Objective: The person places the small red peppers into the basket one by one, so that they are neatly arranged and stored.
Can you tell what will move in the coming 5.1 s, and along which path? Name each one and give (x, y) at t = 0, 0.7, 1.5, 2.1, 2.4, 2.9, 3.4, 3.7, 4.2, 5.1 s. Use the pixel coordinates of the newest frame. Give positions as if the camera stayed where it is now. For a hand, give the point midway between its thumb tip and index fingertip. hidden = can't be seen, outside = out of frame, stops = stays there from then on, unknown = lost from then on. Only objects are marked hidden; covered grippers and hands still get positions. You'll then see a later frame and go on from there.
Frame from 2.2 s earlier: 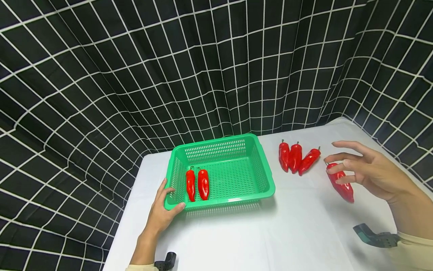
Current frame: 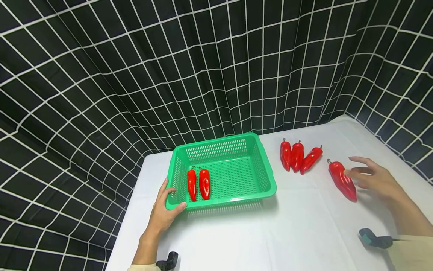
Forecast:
red pepper: (342, 181) (342, 180) (341, 179) (338, 171) (335, 168) (329, 165) (317, 163) (307, 160) (291, 158) (258, 157)
right hand: (353, 166) (343, 172) (347, 169) (345, 159) (342, 155) (336, 151) (326, 149) (315, 146) (299, 144) (266, 142)

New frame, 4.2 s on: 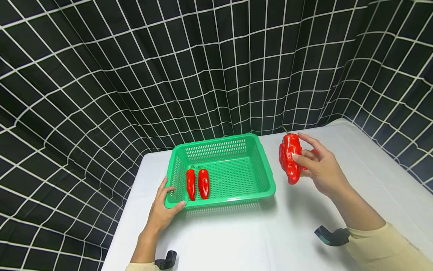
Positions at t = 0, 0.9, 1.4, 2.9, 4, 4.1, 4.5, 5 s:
red pepper: (292, 158) (260, 156) (249, 157) (227, 162) (218, 174) (218, 175) (218, 178) (212, 181)
right hand: (299, 144) (267, 143) (255, 144) (231, 150) (221, 164) (221, 165) (221, 168) (220, 171)

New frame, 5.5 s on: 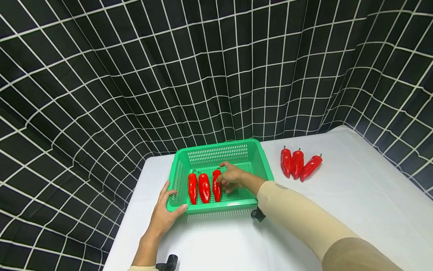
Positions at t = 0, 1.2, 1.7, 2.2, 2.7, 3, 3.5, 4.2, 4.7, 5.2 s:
right hand: (222, 174) (212, 162) (215, 163) (229, 163) (243, 165) (255, 161) (275, 156) (303, 145) (317, 136) (329, 135)

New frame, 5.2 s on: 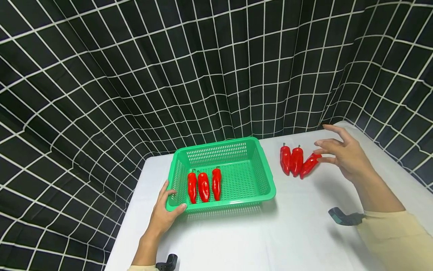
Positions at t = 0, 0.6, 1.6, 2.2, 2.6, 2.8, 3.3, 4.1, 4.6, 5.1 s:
right hand: (327, 132) (327, 141) (322, 151) (318, 154) (318, 156) (319, 156) (316, 156) (326, 154) (328, 150) (319, 146)

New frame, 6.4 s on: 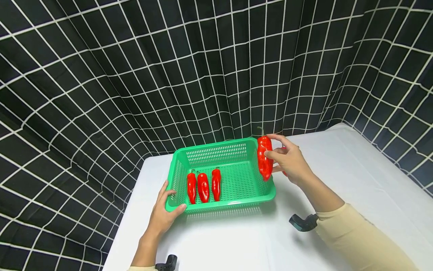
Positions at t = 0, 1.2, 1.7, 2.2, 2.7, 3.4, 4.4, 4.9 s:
red pepper: (265, 157) (243, 165) (238, 168) (233, 172) (229, 178) (226, 184) stops
right hand: (271, 144) (247, 152) (241, 155) (235, 162) (231, 167) (231, 172) (234, 164) (236, 162)

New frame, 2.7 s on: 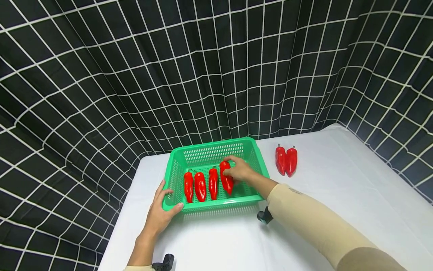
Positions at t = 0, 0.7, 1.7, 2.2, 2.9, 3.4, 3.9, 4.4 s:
right hand: (228, 167) (229, 172) (231, 164) (234, 161) (243, 160) (254, 158) (274, 151) (295, 138)

